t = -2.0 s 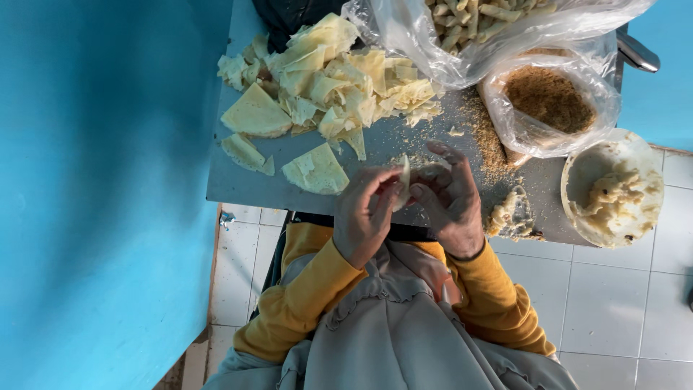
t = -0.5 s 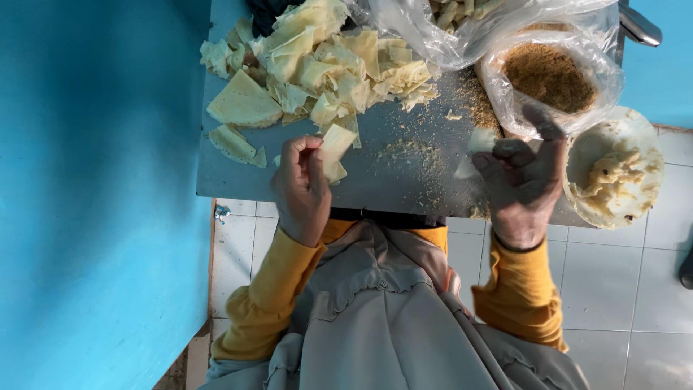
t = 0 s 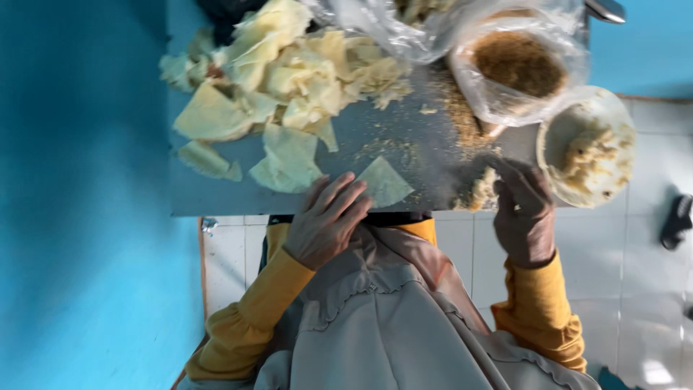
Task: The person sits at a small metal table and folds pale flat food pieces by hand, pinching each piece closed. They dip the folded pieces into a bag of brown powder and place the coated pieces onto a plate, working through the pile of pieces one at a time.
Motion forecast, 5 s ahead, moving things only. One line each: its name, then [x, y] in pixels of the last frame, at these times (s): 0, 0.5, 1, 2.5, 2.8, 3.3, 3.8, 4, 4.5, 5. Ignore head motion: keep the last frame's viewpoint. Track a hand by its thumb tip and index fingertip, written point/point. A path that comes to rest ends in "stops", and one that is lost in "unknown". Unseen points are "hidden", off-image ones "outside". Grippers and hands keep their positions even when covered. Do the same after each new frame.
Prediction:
left hand: [360, 214]/[367, 199] [358, 215]/[365, 201] [361, 217]/[372, 198] [349, 201]/[343, 189] [360, 200]/[349, 192] [361, 203]/[351, 195] [369, 207]/[372, 195] [373, 216]/[377, 195] [375, 213]/[376, 198] [375, 204]/[378, 186]
right hand: [503, 187]/[492, 161] [518, 201]/[497, 174] [406, 198]/[390, 173] [516, 66]/[522, 55] [437, 161]/[443, 141] [407, 203]/[396, 187] [417, 184]/[410, 168] [427, 185]/[412, 170] [395, 211]/[388, 192] [390, 190]/[389, 162]

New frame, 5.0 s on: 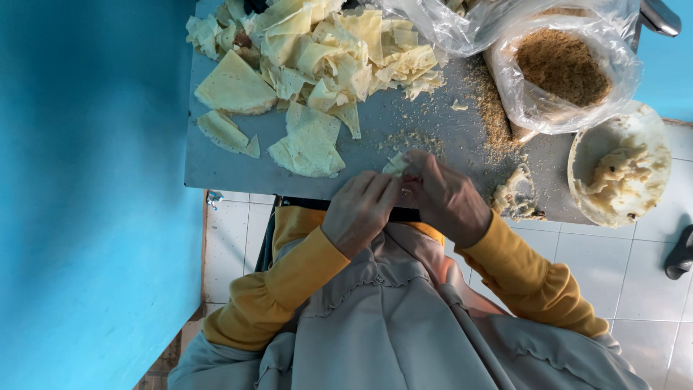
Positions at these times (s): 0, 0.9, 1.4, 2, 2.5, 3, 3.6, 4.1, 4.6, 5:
pale triangular pastry wrapper: [398, 170] [400, 167] [400, 162] [399, 165] [393, 154] hidden hidden hidden hidden hidden
pale triangular pastry wrapper: [313, 131] [313, 131] [313, 131] [313, 131] [313, 131] [315, 137] [394, 175] [400, 180] stops
left hand: [389, 197]/[395, 180] [387, 184]/[386, 177] [385, 185]/[387, 176] [389, 207]/[389, 175] [341, 164]/[332, 134] [314, 156]/[308, 154] [361, 199]/[363, 176] [373, 210]/[377, 192] [375, 209]/[387, 188] [379, 210]/[388, 190]
right hand: [407, 185]/[410, 156] [402, 188]/[408, 161] [407, 189]/[410, 163] [410, 201]/[416, 166] [407, 166]/[411, 122] [375, 146]/[368, 102] [424, 192]/[421, 165] [548, 210]/[516, 180] [503, 192]/[484, 175] [422, 187]/[400, 156]

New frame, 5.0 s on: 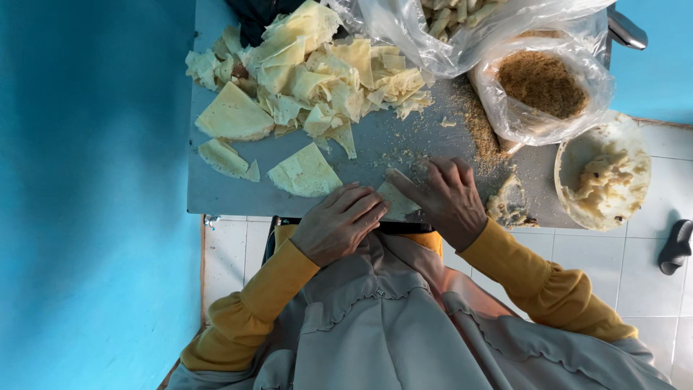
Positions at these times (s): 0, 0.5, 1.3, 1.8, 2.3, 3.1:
left hand: [377, 225]/[384, 205] [376, 226]/[384, 203] [374, 225]/[383, 204] [372, 217]/[373, 199] [377, 210]/[369, 200] [388, 217]/[391, 204]
right hand: [417, 200]/[395, 172] [425, 189]/[412, 181] [538, 137]/[508, 129] [555, 103]/[544, 88] [404, 197]/[407, 185] [424, 200]/[428, 183]

